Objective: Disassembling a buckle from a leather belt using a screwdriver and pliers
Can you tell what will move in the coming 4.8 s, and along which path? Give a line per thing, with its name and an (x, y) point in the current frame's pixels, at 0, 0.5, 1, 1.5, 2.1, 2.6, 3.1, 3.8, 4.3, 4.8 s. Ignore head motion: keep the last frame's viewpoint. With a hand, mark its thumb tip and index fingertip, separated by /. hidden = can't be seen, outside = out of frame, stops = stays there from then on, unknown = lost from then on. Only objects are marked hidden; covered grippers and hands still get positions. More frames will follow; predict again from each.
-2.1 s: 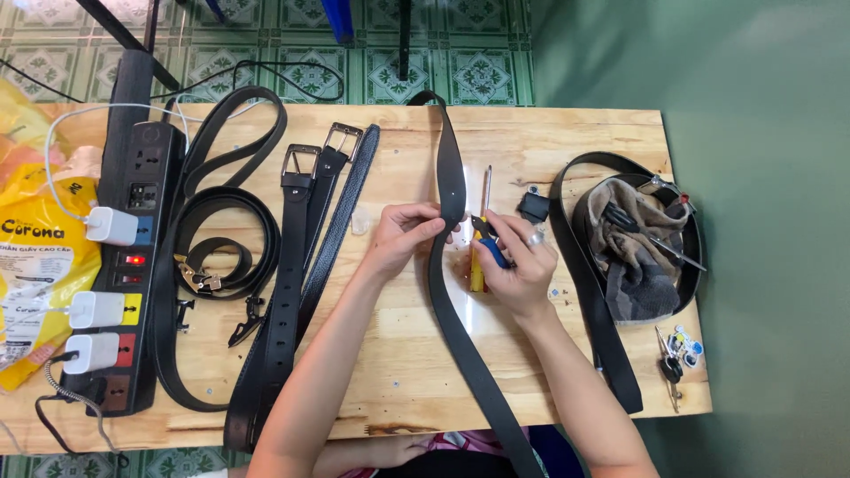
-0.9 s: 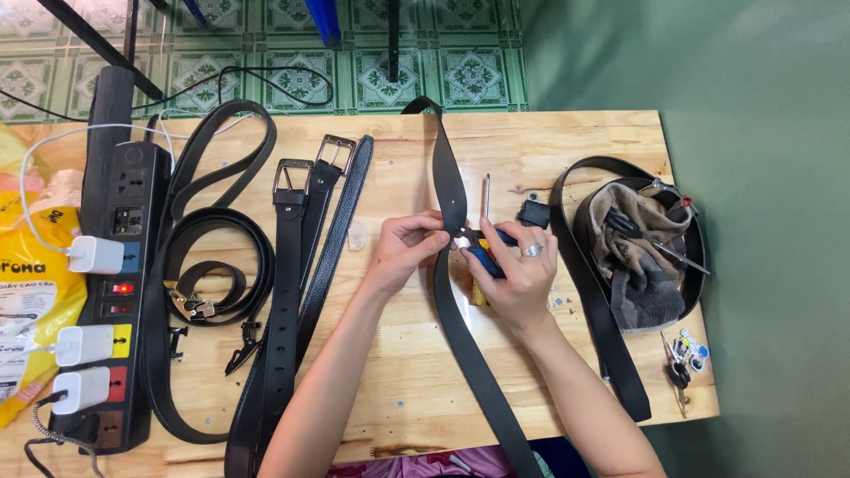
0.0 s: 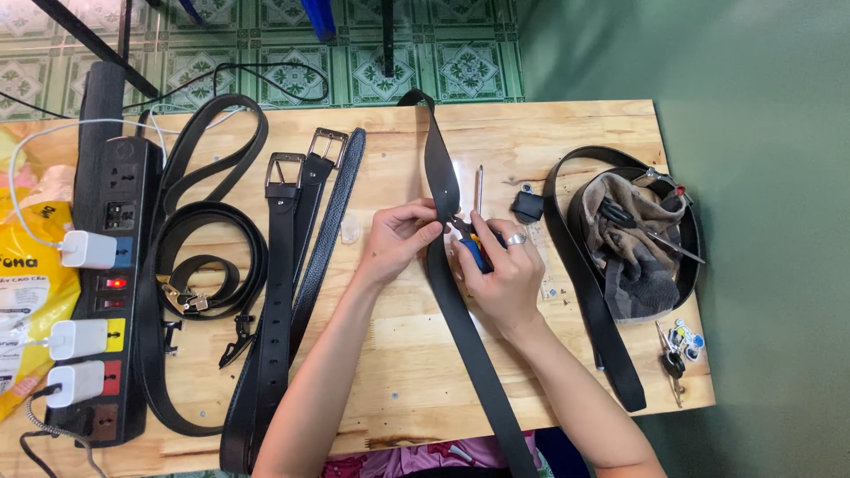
black leather belt strap with orange lettering: (436, 252) (432, 253) (436, 247) (437, 247) (438, 248) (442, 248) (433, 250) (409, 248) stops
left hand: (448, 223)/(446, 216) (450, 227)/(447, 215) (433, 213)/(438, 212) (430, 210)/(433, 189) (434, 211)/(435, 191) (438, 218)/(439, 191) (424, 207)/(424, 196) (404, 196)/(418, 177) (427, 212)/(434, 208) (422, 206)/(427, 216)

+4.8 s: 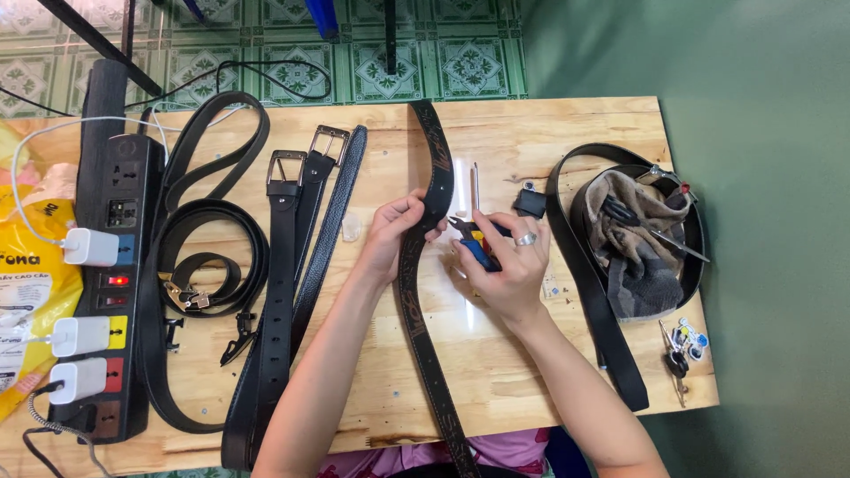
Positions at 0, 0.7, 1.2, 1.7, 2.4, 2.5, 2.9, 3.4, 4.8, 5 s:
left hand: (423, 203)/(428, 213) (424, 203)/(424, 216) (437, 211)/(436, 220) (440, 208)/(446, 215) (448, 207)/(450, 213) (443, 209)/(444, 211) (449, 211)/(450, 202) (453, 217)/(452, 208) (446, 211)/(445, 201) (447, 213)/(446, 203)

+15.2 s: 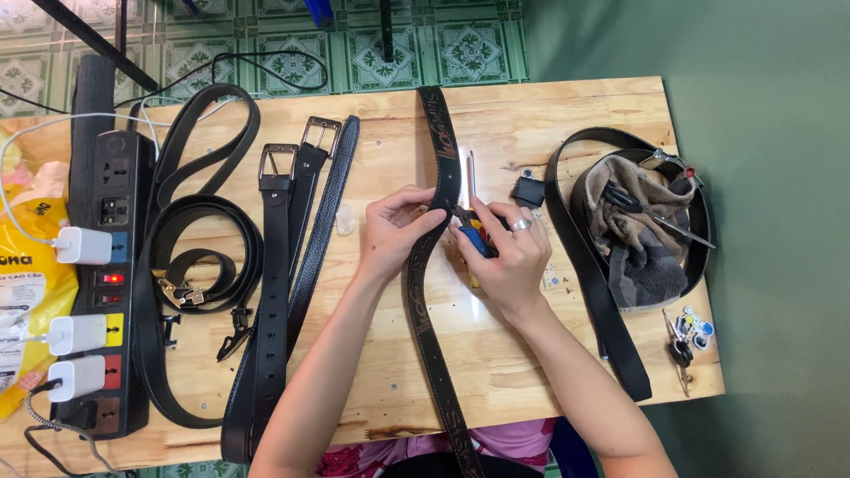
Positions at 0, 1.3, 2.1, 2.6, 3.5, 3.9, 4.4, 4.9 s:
blue-handled cutting pliers: (474, 230) (474, 229) (474, 229) (474, 230) (474, 227) (475, 225) (513, 200) (508, 207)
left hand: (452, 213)/(443, 187) (452, 216)/(445, 190) (450, 214)/(441, 189) (450, 217)/(444, 189) (433, 205)/(443, 187) (437, 200)/(441, 205) (438, 203)/(445, 203) (416, 184)/(426, 175)
right hand: (455, 222)/(472, 199) (454, 224)/(472, 200) (453, 222)/(471, 198) (456, 225)/(471, 202) (454, 223)/(470, 198) (456, 225)/(469, 201) (493, 195)/(516, 177) (489, 195)/(493, 191)

